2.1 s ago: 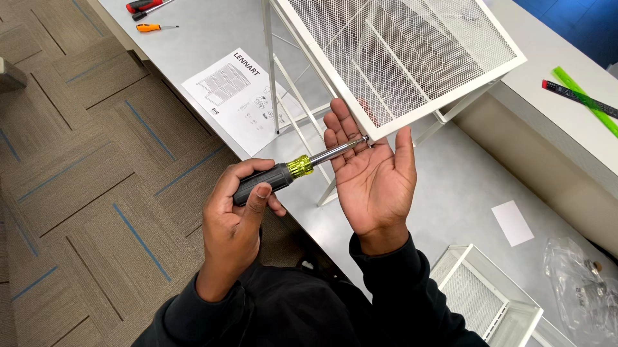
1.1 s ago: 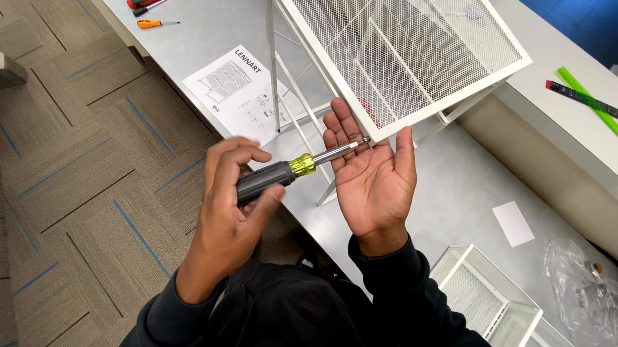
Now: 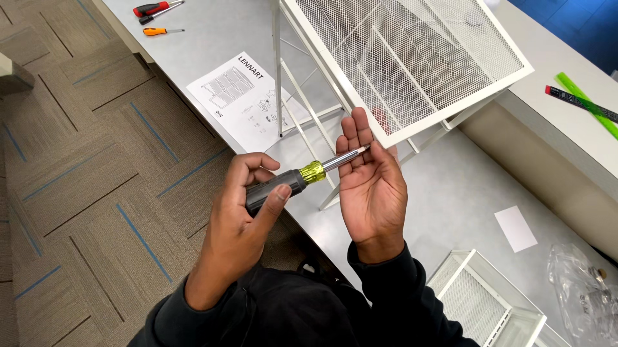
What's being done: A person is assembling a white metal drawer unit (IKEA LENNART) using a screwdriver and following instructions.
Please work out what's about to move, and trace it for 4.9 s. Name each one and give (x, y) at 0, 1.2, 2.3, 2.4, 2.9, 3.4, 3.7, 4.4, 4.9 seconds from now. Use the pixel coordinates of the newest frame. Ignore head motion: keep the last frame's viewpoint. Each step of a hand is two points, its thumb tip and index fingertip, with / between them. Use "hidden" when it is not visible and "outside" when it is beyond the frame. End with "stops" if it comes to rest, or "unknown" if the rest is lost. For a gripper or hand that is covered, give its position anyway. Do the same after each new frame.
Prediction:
black and yellow screwdriver: (305, 175) (197, 218) (244, 130) (246, 128) (242, 120) (237, 110) stops
white mesh top panel: (404, 53) (404, 53) (404, 53) (404, 53) (400, 78) (397, 42) (420, 74) outside outside
left hand: (283, 186)/(277, 168) (172, 228)/(183, 226) (234, 137)/(231, 129) (238, 135)/(232, 128) (267, 13)/(293, 37) outside outside (477, 299)/(465, 305) (393, 268)/(399, 268)
right hand: (374, 144)/(369, 123) (288, 161)/(284, 159) (328, 237)/(330, 233) (330, 236)/(345, 234) (355, 221)/(357, 216) (424, 158)/(436, 143) (484, 218)/(528, 207) outside outside

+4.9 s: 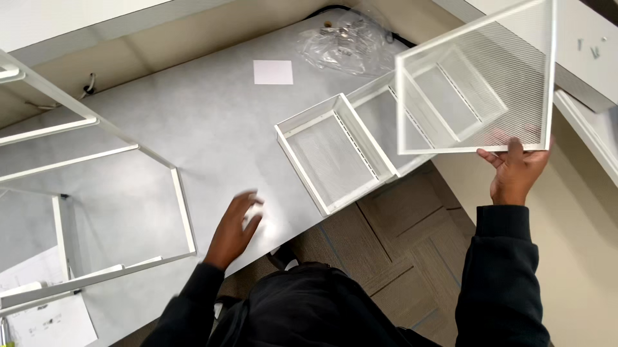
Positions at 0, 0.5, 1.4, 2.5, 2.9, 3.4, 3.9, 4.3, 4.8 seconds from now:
white mesh top panel: (478, 85) (428, 109) (408, 114) (402, 114) stops
white metal drawer unit frame: (82, 193) (82, 193) (82, 193) (52, 198) (105, 165) (78, 176) (94, 186) (110, 186) (117, 171)
left hand: (260, 214)/(264, 206) (208, 301)/(211, 298) (195, 337)/(196, 336) outside outside/(4, 176) outside/(19, 191) (45, 167)/(51, 165) (62, 166)/(57, 154) (87, 172)/(64, 144)
right hand: (515, 137)/(536, 127) (478, 121)/(486, 116) (436, 144)/(436, 139) (184, 223)/(185, 221) (108, 307)/(104, 275) (114, 264)/(130, 254) (180, 177)/(184, 154) (220, 233)/(227, 211) (221, 190)/(217, 172)

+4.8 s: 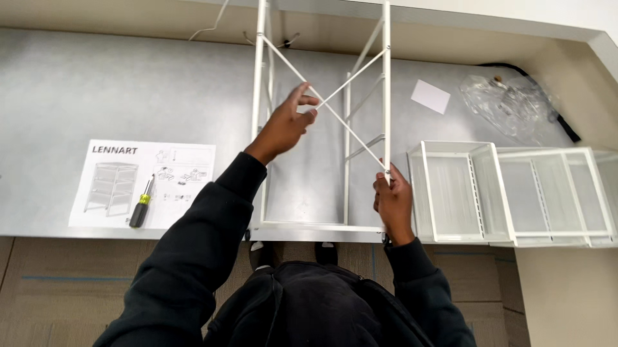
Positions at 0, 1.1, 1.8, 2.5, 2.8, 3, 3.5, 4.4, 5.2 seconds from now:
black and yellow screwdriver: (144, 200) (155, 202) (203, 156) (407, 140) (404, 140) (403, 138) (395, 150) hidden (408, 137)
left hand: (313, 112)/(304, 84) (158, 221)/(143, 215) (187, 175)/(178, 154) (429, 131)/(437, 115) (427, 131)/(435, 117) (424, 129)/(430, 115) (410, 141)/(399, 126) (403, 130)/(412, 138) (462, 99)/(450, 71)
right hand: (381, 175)/(381, 160) (402, 193)/(411, 184) (429, 178)/(427, 165) (388, 152)/(377, 152) (383, 150)/(375, 157) (383, 150)/(374, 157) (380, 158)/(369, 156) (379, 155)/(379, 142) (383, 139)/(386, 136)

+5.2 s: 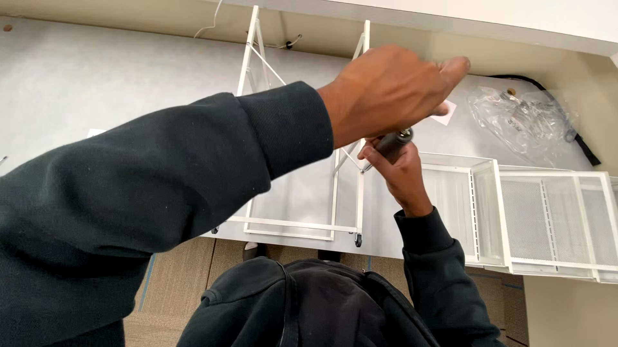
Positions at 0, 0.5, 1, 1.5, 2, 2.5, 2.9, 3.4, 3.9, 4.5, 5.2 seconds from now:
black and yellow screwdriver: (386, 147) (384, 149) (380, 131) (243, 128) (245, 135) (245, 139) (239, 135) (232, 130) (228, 136) (253, 15) (257, 12)
left hand: (446, 110)/(431, 80) (397, 111)/(447, 116) (286, 110)/(279, 114) (237, 123)/(253, 101) (221, 130)/(237, 122) (224, 139)/(234, 129) (266, 86)/(227, 67) (246, 70)/(230, 29) (198, 111)/(242, 85) outside outside
right hand: (365, 148)/(370, 145) (363, 148)/(365, 150) (375, 120)/(376, 119) (235, 132)/(235, 127) (234, 143)/(235, 138) (232, 146)/(234, 144) (218, 143)/(222, 139) (214, 143)/(218, 135) (218, 148)/(218, 132) (244, 11)/(243, 5) (244, 8)/(247, 6)

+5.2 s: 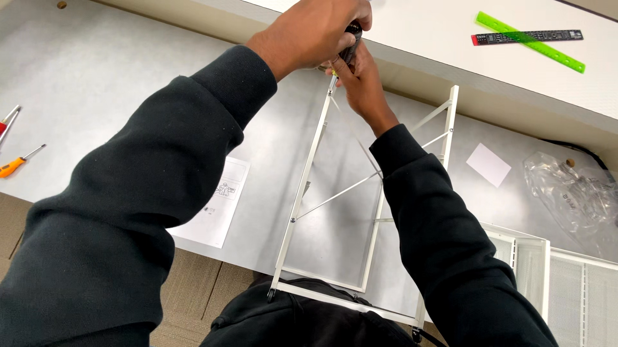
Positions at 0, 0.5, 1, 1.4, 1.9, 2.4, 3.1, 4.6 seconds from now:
black and yellow screwdriver: (343, 58) (343, 59) (344, 62) (343, 66) (338, 70) (338, 54) (334, 53) (487, 94)
left hand: (344, 36)/(356, 28) (350, 36)/(360, 27) (348, 42)/(353, 35) (365, 47)/(330, 44) (362, 56)/(327, 44) (328, 35)/(341, 42) (332, 21)/outside (489, 82)/(503, 54)
right hand: (331, 53)/(332, 49) (333, 52)/(334, 47) (332, 59)/(331, 57) (329, 62)/(327, 75) (324, 65)/(326, 77) (321, 58)/(326, 54) (318, 52)/(320, 41) (478, 84)/(477, 83)

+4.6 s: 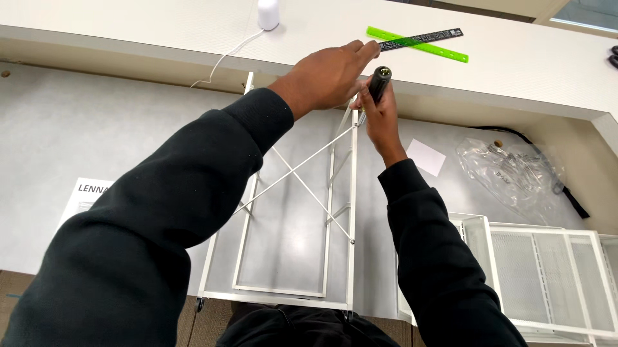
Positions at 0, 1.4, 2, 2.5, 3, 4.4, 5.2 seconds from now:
black and yellow screwdriver: (374, 93) (367, 97) (369, 89) (370, 86) (371, 86) (216, 236) (180, 245)
left hand: (366, 82)/(371, 58) (354, 86)/(372, 81) (361, 70)/(372, 65) (367, 51)/(376, 51) (370, 40)/(388, 31) (220, 252)/(225, 237) (239, 226)/(241, 220)
right hand: (363, 86)/(365, 86) (348, 94)/(351, 98) (348, 90)/(352, 90) (350, 87)/(353, 85) (357, 82)/(359, 82) (251, 235)/(252, 218) (242, 234)/(237, 216)

